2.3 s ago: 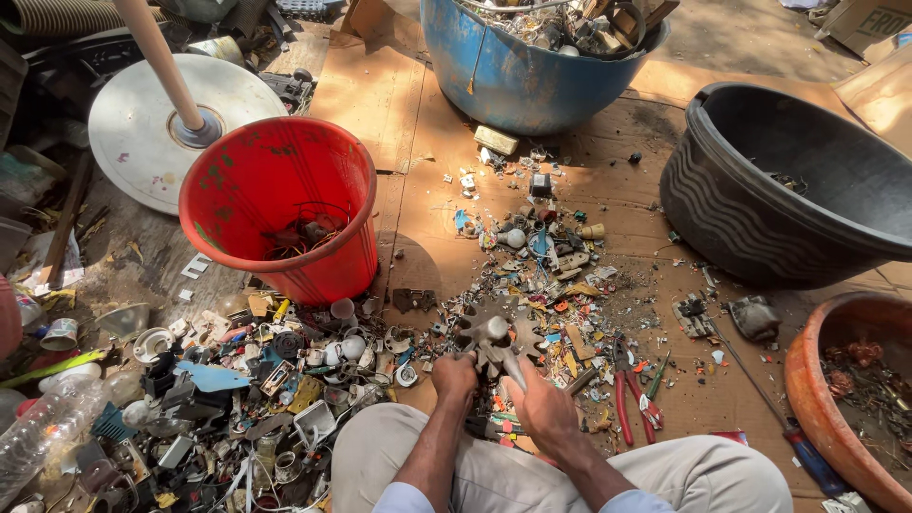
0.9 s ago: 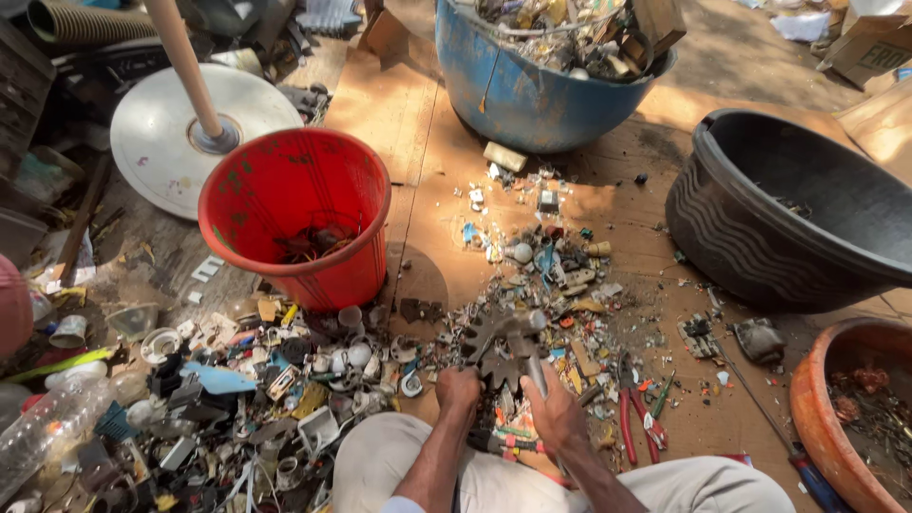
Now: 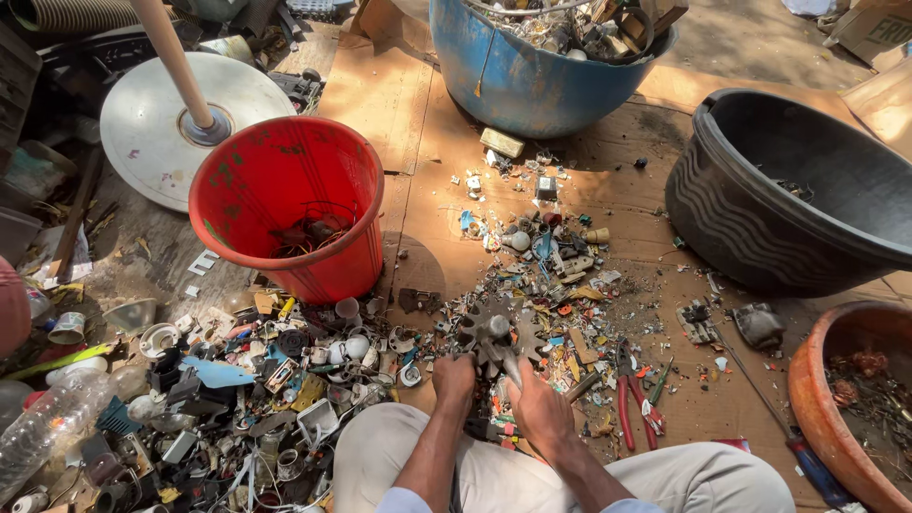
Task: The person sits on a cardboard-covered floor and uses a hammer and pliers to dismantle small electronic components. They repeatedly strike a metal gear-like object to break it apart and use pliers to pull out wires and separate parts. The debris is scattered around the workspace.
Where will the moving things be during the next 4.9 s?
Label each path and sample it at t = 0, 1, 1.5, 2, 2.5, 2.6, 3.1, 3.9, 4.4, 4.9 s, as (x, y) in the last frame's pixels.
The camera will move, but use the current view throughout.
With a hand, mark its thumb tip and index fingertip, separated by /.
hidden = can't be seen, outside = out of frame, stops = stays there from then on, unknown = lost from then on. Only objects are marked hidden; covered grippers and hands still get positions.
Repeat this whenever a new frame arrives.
metal hammer: (510, 361) (550, 349) (541, 340) (539, 387) (541, 378) stops
short piece of electrical wire: (467, 349) (474, 343) (471, 343) (461, 326) (505, 348) (502, 348) (490, 355) (500, 355) (491, 379) (517, 395)
left hand: (471, 352)/(472, 360) (474, 350)/(477, 360) (468, 353)/(472, 364) (453, 339)/(460, 350) (474, 340)/(477, 347) (469, 331)/(471, 334) (473, 329)/(482, 336) (457, 345)/(456, 331) (402, 306)/(417, 317) (506, 364)/(511, 360)
right hand: (509, 381)/(522, 360) (528, 370)/(543, 350) (525, 369)/(541, 350) (527, 385)/(536, 393) (542, 362)/(547, 364) (533, 370)/(542, 378) (512, 376)/(513, 392) (532, 376)/(539, 393) (553, 417)/(547, 438) (540, 410)/(527, 413)

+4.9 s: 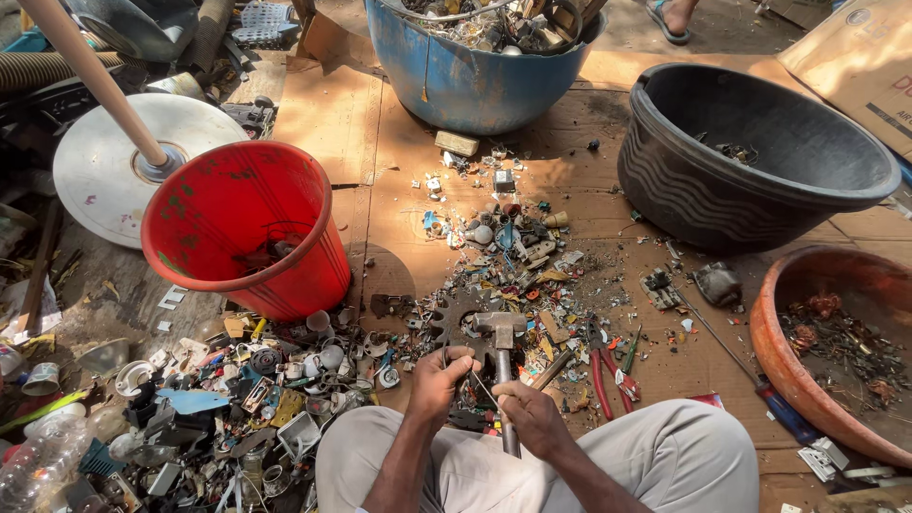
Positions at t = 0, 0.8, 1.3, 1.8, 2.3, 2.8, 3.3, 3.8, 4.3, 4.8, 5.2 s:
metal hammer: (504, 369) (504, 369) (504, 369) (504, 369) (503, 370) (505, 362) (484, 349) (488, 365) (491, 350) (510, 357) (513, 368)
short piece of electrical wire: (482, 385) (472, 344) (491, 372) (492, 362) (444, 355) (442, 348) (442, 348) (439, 362) (440, 350) (457, 348) (484, 364)
left hand: (468, 356)/(472, 352) (480, 355)/(478, 358) (476, 362)/(480, 372) (479, 358)/(486, 367) (439, 357)/(442, 360) (434, 354)/(437, 358) (432, 354)/(438, 358) (432, 354)/(439, 361) (431, 353)/(438, 358) (447, 349)/(452, 355) (479, 370)/(480, 377)
right hand: (505, 396)/(495, 401) (512, 375)/(504, 377) (512, 378)/(502, 378) (515, 364)/(505, 361) (497, 388)/(507, 369) (495, 373)/(497, 363) (491, 374)/(499, 337) (495, 383)/(496, 345) (492, 378)/(498, 341) (498, 362)/(501, 366) (493, 356)/(487, 350)

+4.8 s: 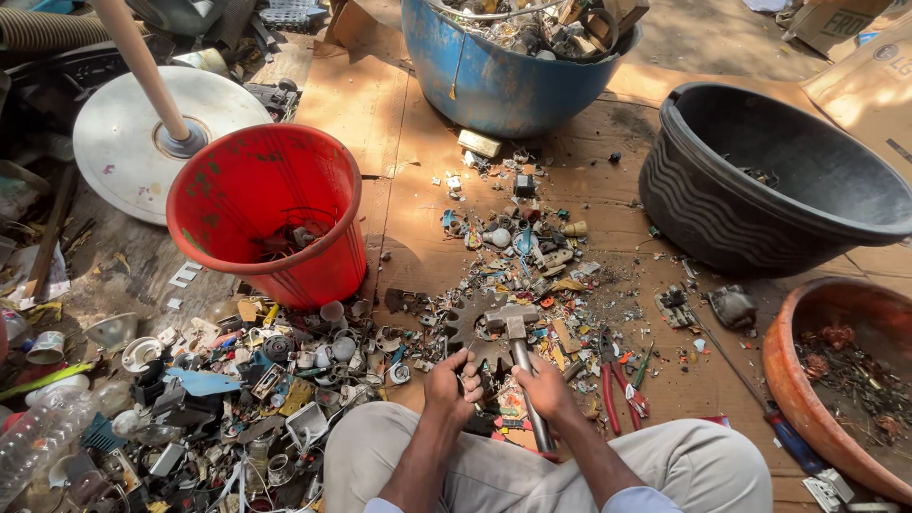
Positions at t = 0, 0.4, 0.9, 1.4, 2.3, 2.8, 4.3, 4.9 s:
metal hammer: (523, 363) (526, 375) (552, 384) stops
short piece of electrical wire: (472, 351) (500, 369) (499, 367) (493, 351) (492, 338) (497, 333) (486, 332) (494, 333)
left hand: (462, 350)/(467, 357) (493, 374)/(495, 382) (491, 370)/(496, 375) (444, 345)/(451, 347) (464, 333)/(463, 339) (471, 329)/(467, 334) (468, 325)/(474, 330) (476, 332)/(487, 338)
right hand: (515, 367)/(517, 372) (511, 362)/(505, 355) (510, 364)/(505, 355) (523, 356)/(528, 334) (535, 331)/(532, 328) (527, 330)/(521, 324) (502, 337)/(497, 328) (511, 331)/(507, 328)

